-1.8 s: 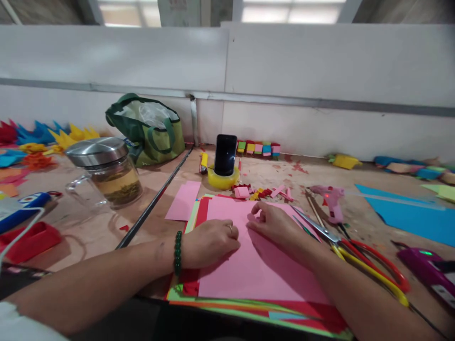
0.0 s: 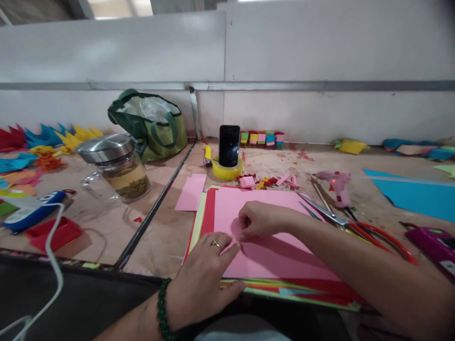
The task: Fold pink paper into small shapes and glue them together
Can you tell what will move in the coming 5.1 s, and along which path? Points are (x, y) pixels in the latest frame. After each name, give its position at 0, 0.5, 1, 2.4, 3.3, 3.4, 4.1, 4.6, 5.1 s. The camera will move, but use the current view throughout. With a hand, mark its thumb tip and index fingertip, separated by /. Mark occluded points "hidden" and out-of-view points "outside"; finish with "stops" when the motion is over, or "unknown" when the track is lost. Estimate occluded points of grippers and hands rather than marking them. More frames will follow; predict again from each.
folded pink paper: (239, 238) (250, 224) (247, 229) (246, 224) (254, 197) (253, 198) (249, 212) (245, 202) (255, 202)
left hand: (241, 283)/(242, 249) (243, 282)/(243, 249) (243, 282)/(243, 249) (242, 287)/(242, 251) (251, 195)/(247, 204) (250, 194)/(242, 202) (248, 191)/(235, 206) (250, 193)/(244, 178) (236, 199)/(244, 178)
right hand: (244, 240)/(249, 236) (271, 206)/(280, 205) (263, 217)/(269, 218) (252, 218)/(250, 208) (264, 195)/(271, 201) (261, 202)/(268, 205) (252, 206)/(268, 220) (249, 208)/(247, 211) (261, 193)/(273, 208)

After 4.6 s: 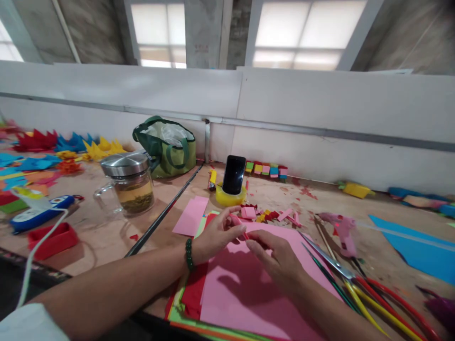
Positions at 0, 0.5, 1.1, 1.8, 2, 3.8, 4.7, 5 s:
folded pink paper: (243, 235) (253, 236) (246, 236) (249, 236) (250, 243) (242, 228) (254, 221) (252, 219)
left hand: (249, 226)/(245, 209) (234, 230)/(245, 209) (245, 223)/(238, 240) (243, 235)/(244, 241) (248, 242)/(243, 249) (241, 227)/(244, 224) (245, 233)/(248, 223) (245, 225)/(244, 231)
right hand: (246, 242)/(244, 245) (260, 228)/(271, 246) (252, 236)/(255, 229) (261, 232)/(259, 217) (253, 236)/(252, 225) (267, 238)/(252, 238) (267, 234)/(261, 230) (265, 231)/(264, 232)

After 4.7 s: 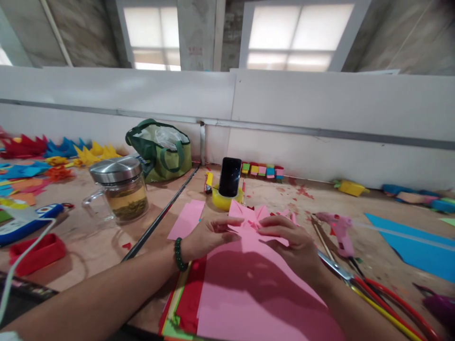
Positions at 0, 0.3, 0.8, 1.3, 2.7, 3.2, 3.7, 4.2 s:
folded pink paper: (250, 225) (248, 223) (240, 240) (243, 242) (240, 253) (243, 250) (242, 243) (243, 241)
left hand: (242, 238)/(245, 226) (241, 230)/(240, 236) (227, 241)/(227, 224) (225, 256)/(220, 263) (228, 273)/(231, 259) (230, 260)/(241, 262) (230, 243)/(236, 232) (220, 256)/(222, 264)
right hand: (264, 238)/(258, 235) (262, 235)/(261, 236) (253, 249)/(258, 249) (258, 254)/(261, 229) (260, 268)/(248, 269) (260, 266)/(246, 268) (256, 251)/(254, 243) (263, 255)/(261, 247)

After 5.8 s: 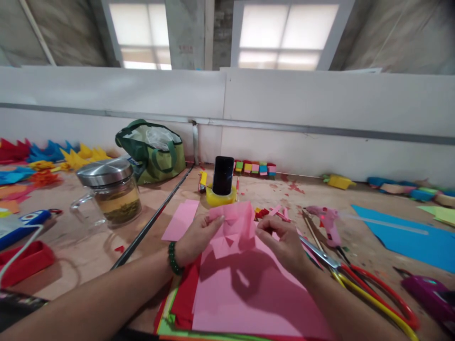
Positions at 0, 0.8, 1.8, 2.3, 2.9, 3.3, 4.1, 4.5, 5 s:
folded pink paper: hidden (243, 262) (233, 258) (241, 228) (236, 254) (236, 257) (236, 271) (234, 260) (236, 251)
right hand: (257, 229)/(261, 238) (250, 256)/(236, 238) (250, 264)/(239, 251) (245, 231)/(249, 230) (253, 245)/(250, 234) (254, 246)/(258, 249) (256, 251)/(244, 249) (254, 241)/(248, 242) (251, 235)/(250, 240)

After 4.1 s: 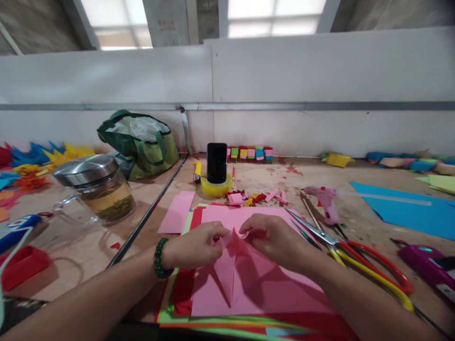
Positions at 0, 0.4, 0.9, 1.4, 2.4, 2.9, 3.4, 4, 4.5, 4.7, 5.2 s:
folded pink paper: (233, 258) (230, 247) (232, 238) (231, 236) (239, 256) (237, 271) (237, 258) (228, 231) (225, 232) (225, 235) (237, 258)
left hand: (220, 247)/(219, 249) (225, 234)/(229, 237) (220, 232)/(222, 233) (222, 229)/(229, 227) (225, 241)/(233, 239) (229, 250)/(233, 243) (231, 240)/(229, 243) (214, 220)/(215, 227) (213, 214)/(216, 220) (215, 225)/(219, 230) (227, 240)/(225, 251)
right hand: (253, 236)/(241, 235) (251, 227)/(244, 228) (247, 221)/(247, 226) (249, 217)/(248, 223) (254, 232)/(241, 220) (245, 241)/(241, 213) (240, 236)/(233, 212) (234, 241)/(242, 246) (247, 259)/(234, 267) (238, 252)/(236, 255) (237, 233)/(231, 213)

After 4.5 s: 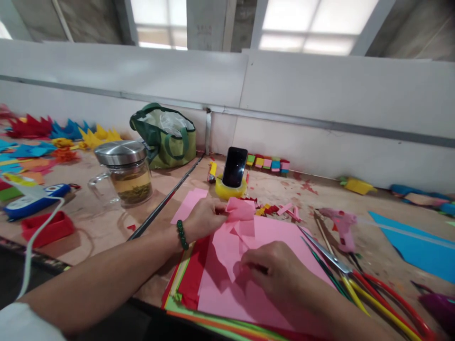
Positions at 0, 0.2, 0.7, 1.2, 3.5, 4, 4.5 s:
folded pink paper: (236, 237) (237, 239) (246, 264) (251, 274) (244, 245) (242, 247) (243, 258)
left hand: (227, 216)/(229, 223) (227, 227)/(230, 233) (238, 245)/(234, 255) (238, 252)/(235, 262) (237, 228)/(237, 232) unknown
right hand: (256, 267)/(241, 273) (249, 259)/(247, 262) (250, 240)/(246, 219) (249, 246)/(242, 223) (252, 232)/(255, 240) (255, 233)/(254, 236) (249, 239)/(248, 234)

